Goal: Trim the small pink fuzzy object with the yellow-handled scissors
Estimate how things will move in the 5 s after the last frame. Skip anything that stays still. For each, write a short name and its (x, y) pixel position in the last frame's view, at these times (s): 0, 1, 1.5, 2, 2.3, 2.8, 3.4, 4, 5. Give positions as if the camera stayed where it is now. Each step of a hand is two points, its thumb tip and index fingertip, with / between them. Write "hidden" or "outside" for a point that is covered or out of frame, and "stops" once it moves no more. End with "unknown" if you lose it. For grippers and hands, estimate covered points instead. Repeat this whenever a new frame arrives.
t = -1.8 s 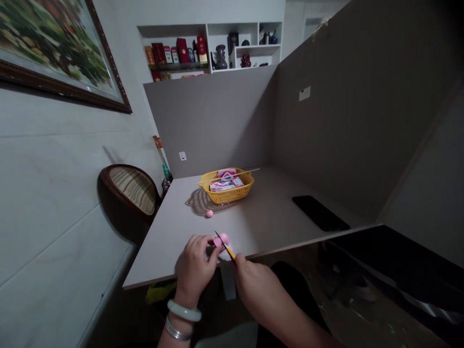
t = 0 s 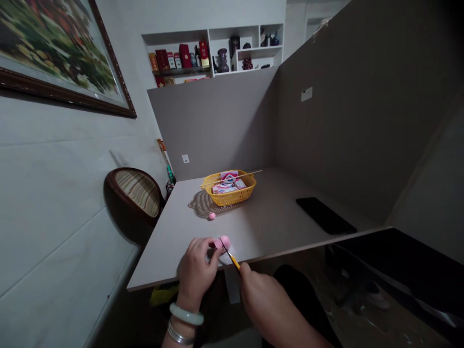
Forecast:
right hand: (251, 283)/(241, 285) (252, 283)/(244, 289) (249, 278)/(241, 280) (247, 276)/(240, 277) (250, 280)/(242, 284) (246, 277)/(241, 281) (245, 275)/(238, 276) (252, 284)/(244, 290) (246, 276)/(239, 276)

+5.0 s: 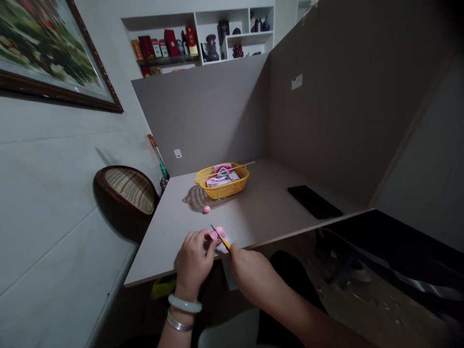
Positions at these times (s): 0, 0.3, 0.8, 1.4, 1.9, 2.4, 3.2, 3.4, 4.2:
yellow-handled scissors: (225, 243) (234, 254) (240, 254) (237, 255) (237, 255) (237, 255) (237, 254) (228, 245) (230, 246)
right hand: (242, 264)/(236, 265) (249, 275)/(244, 283) (252, 273)/(249, 283) (250, 275)/(248, 287) (251, 276)/(242, 279) (255, 278)/(238, 258) (252, 274)/(241, 270) (248, 267)/(237, 263) (250, 268)/(242, 269)

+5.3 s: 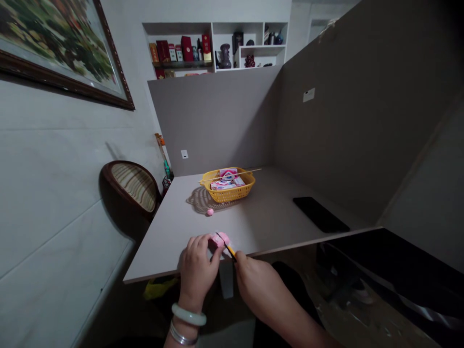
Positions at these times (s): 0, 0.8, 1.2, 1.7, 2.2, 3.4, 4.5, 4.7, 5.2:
right hand: (244, 269)/(238, 272) (251, 278)/(243, 280) (251, 277)/(242, 279) (247, 272)/(242, 275) (245, 271)/(239, 275) (249, 275)/(242, 279) (244, 265)/(244, 275) (245, 266)/(240, 270) (247, 268)/(239, 270)

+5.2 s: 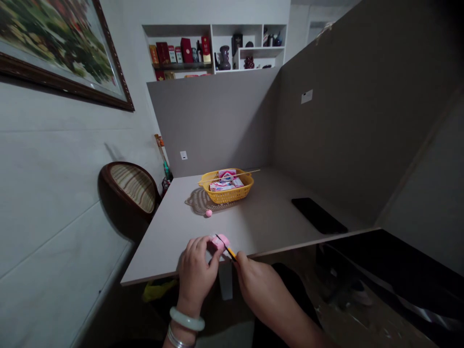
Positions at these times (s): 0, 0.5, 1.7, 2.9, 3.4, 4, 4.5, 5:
yellow-handled scissors: (229, 251) (227, 248) (233, 255) (230, 251) (234, 259) (228, 249) (228, 251) (237, 262)
right hand: (245, 268)/(237, 271) (244, 269)/(237, 272) (248, 276)/(242, 279) (244, 272)/(239, 276) (246, 280)/(241, 287) (243, 271)/(236, 274) (241, 269)/(236, 274) (250, 281)/(245, 289)

